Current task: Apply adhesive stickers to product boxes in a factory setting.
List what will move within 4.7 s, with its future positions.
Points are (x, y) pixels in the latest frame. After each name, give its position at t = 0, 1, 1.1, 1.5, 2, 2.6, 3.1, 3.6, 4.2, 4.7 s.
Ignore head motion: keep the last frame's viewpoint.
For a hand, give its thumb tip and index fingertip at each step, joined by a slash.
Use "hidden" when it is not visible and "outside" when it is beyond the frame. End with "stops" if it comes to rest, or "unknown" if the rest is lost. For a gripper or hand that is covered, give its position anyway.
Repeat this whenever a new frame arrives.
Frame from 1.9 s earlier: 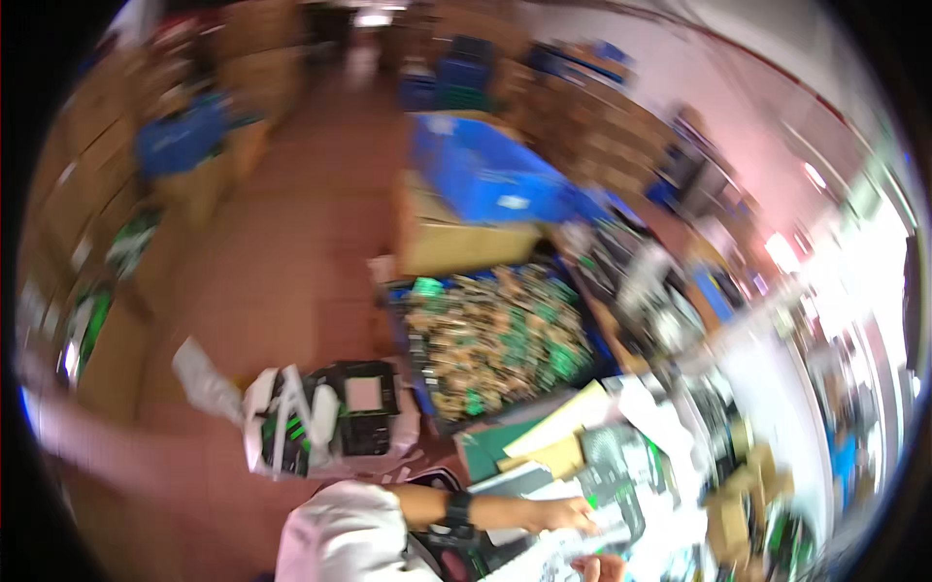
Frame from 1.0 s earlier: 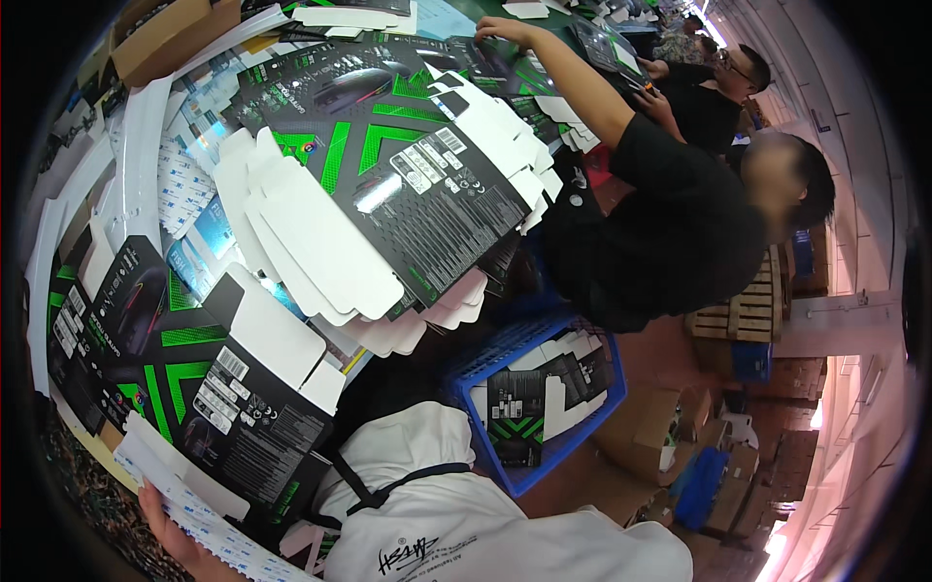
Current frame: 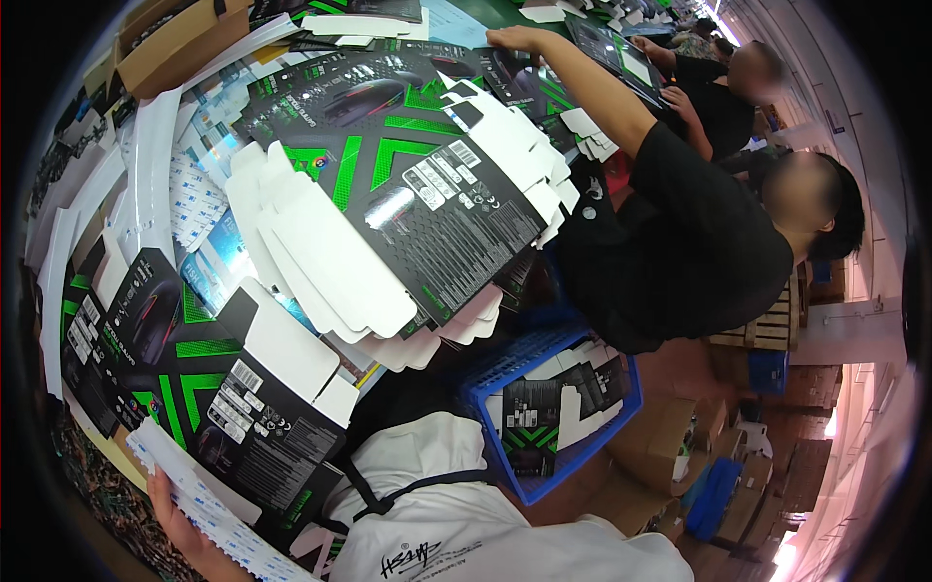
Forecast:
white and blue adhesive sticker sheet: (208, 509) (231, 548) (232, 549) (230, 547) (232, 529) (240, 494) (247, 559) (247, 548) (260, 548) (260, 555)
left hand: (155, 470)/(160, 450) (155, 496)/(166, 495) (155, 497)/(167, 499) (155, 494)/(167, 498) (161, 483)/(166, 467) (196, 466)/(214, 455) (229, 565)/(230, 555) (218, 554)/(232, 536) (232, 551)/(245, 539) (226, 552)/(242, 542)
right hand: (497, 63)/(491, 50) (529, 482)/(511, 454) (527, 481)/(511, 454) (527, 481)/(514, 454) (516, 496)/(497, 468) (519, 474)/(509, 458) (254, 548)/(253, 530) (254, 531)/(250, 521) (272, 530)/(247, 523) (265, 539)/(250, 529)

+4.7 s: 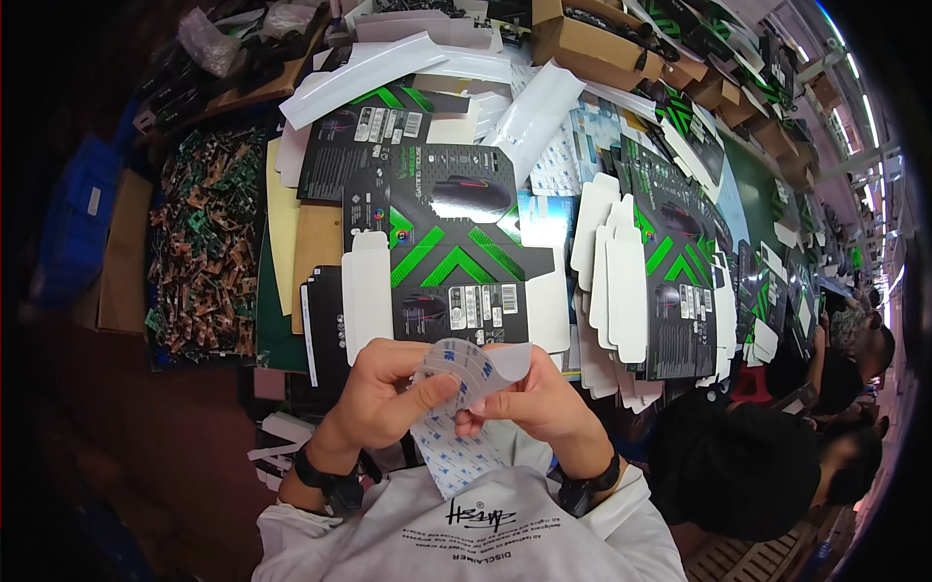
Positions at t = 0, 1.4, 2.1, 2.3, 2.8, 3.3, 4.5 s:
white and blue adhesive sticker sheet: (459, 407) (455, 392) (440, 382) (447, 370) (433, 286) (445, 274) (406, 348)
left hand: (454, 380)/(464, 387) (466, 349)/(471, 355) (458, 350)/(455, 352) (455, 346)/(455, 348) (413, 298)/(411, 294) (418, 282)/(414, 291) (388, 294)/(395, 299)
right hand: (475, 402)/(458, 385) (486, 354)/(471, 335) (472, 367)/(455, 350) (473, 359)/(458, 342) (459, 350)/(457, 337) (460, 341)/(459, 328) (536, 281)/(543, 272)

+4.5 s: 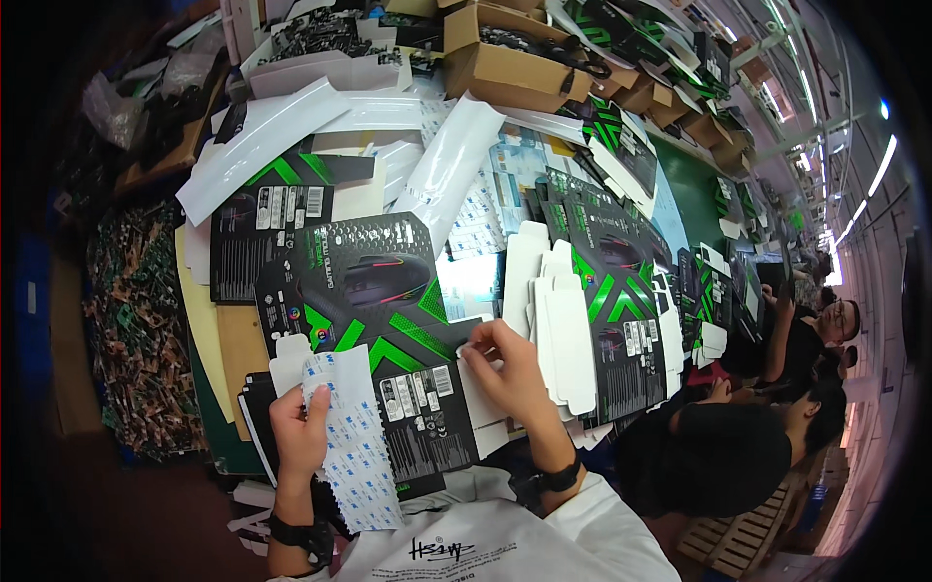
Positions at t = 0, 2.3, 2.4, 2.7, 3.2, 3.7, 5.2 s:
white and blue adhesive sticker sheet: (352, 436) (271, 371) (271, 369) (269, 345) (262, 314) (272, 330) (376, 488)
flat black and green mouse box: (379, 342) (379, 342) (379, 342) (677, 252) (686, 255) (712, 294) (333, 362)
left hand: (322, 387)/(330, 388) (253, 329)/(259, 327) (253, 328)/(259, 326) (257, 326)/(257, 334) (258, 325)/(243, 311) (261, 317)/(254, 308) (352, 425)/(367, 428)
right hand: (471, 351)/(477, 341) (620, 322)/(622, 307) (649, 315)/(652, 302) (667, 310)/(671, 309) (692, 304)/(690, 302) (738, 348)/(744, 347) (380, 467)/(387, 452)

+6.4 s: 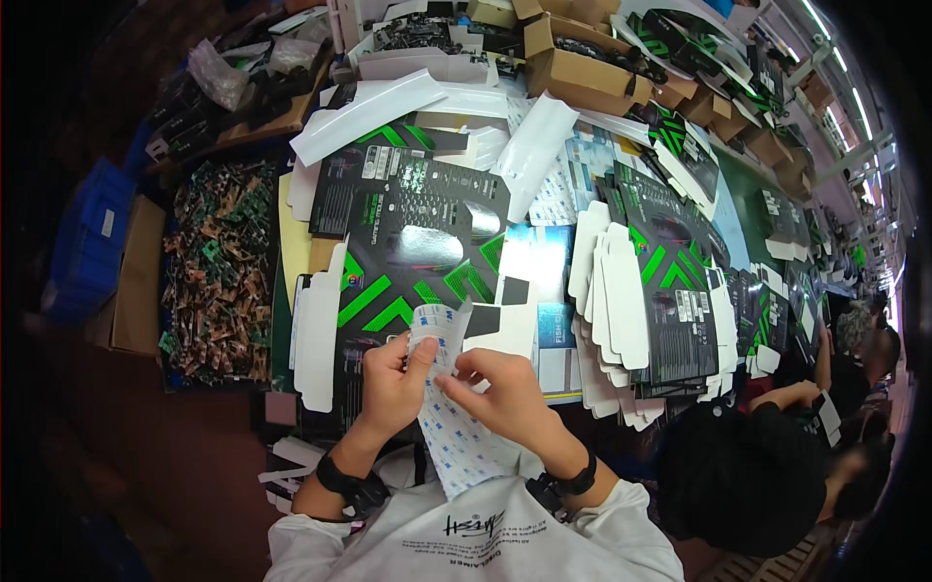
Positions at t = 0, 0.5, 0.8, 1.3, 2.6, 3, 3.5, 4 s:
white and blue adhesive sticker sheet: (451, 404) (452, 396) (454, 398) (424, 406) (387, 376) (385, 375) (345, 375) (345, 323)
flat black and green mouse box: (415, 291) (415, 291) (415, 291) (415, 291) (427, 304) (430, 302) (416, 293) (420, 316)
small adhesive sticker strip: hidden hidden hidden hidden (483, 291) (466, 325) stops
left hand: (432, 340)/(440, 342) (434, 335)/(441, 339) (430, 331)/(440, 335) (424, 321)/(438, 327) (365, 313)/(373, 316) (363, 309)/(372, 309) (321, 303)/(335, 299) (354, 257)/(362, 252)
right hand: (446, 383)/(461, 371) (454, 379)/(455, 370) (460, 382)/(459, 371) (472, 378)/(465, 370) (487, 286)/(502, 259) (448, 424)/(461, 375) (408, 433)/(424, 356) (504, 305)/(520, 277)

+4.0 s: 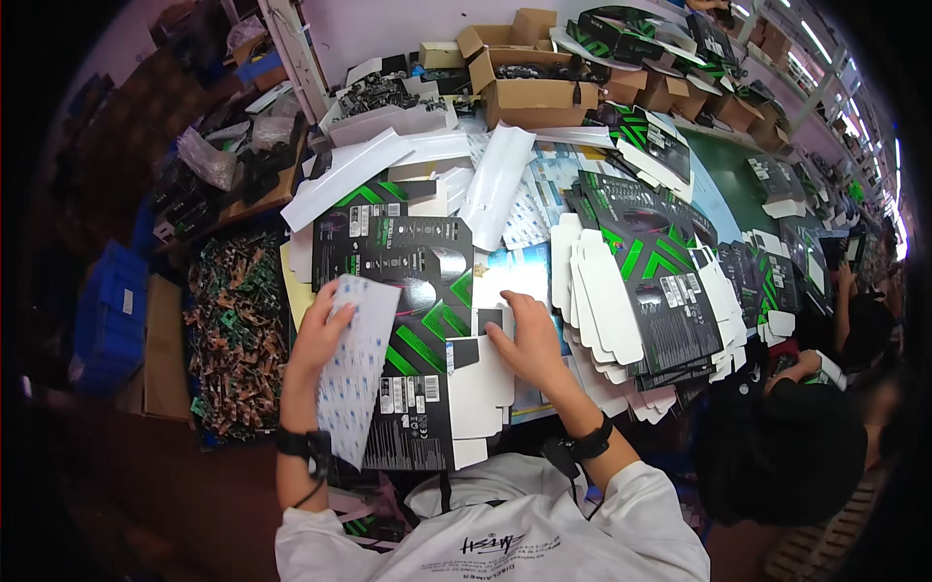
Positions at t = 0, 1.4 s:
white and blue adhesive sticker sheet: (354, 367) (438, 343)
left hand: (352, 308)/(360, 302) (397, 353)/(403, 340)

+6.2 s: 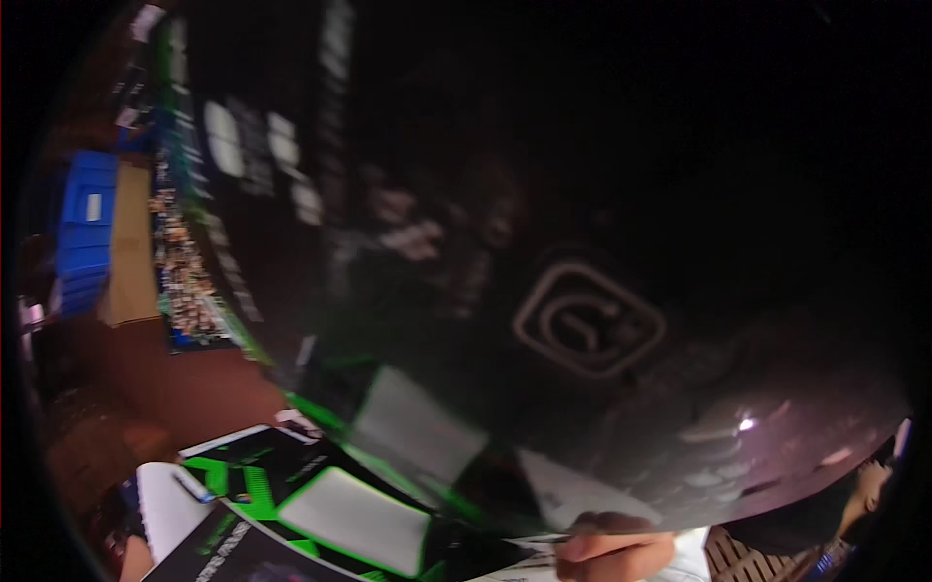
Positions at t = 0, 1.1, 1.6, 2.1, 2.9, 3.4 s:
white and blue adhesive sticker sheet: (167, 506) (167, 517) (173, 503) (162, 508) (180, 459) (184, 505)
flat black and green mouse box: (510, 335) (516, 309) (488, 303) (466, 306) (470, 297) (434, 291)
flat black and green mouse box: (313, 524) (347, 533) (345, 533) (304, 545) (306, 516) (343, 542)
left hand: outside outside outside outside (191, 578)/(167, 557) outside
right hand: (585, 566)/(577, 574) (579, 516)/(605, 530) (588, 407)/(606, 415) (542, 406)/(584, 333) (533, 425)/(571, 353) (539, 444)/(556, 414)

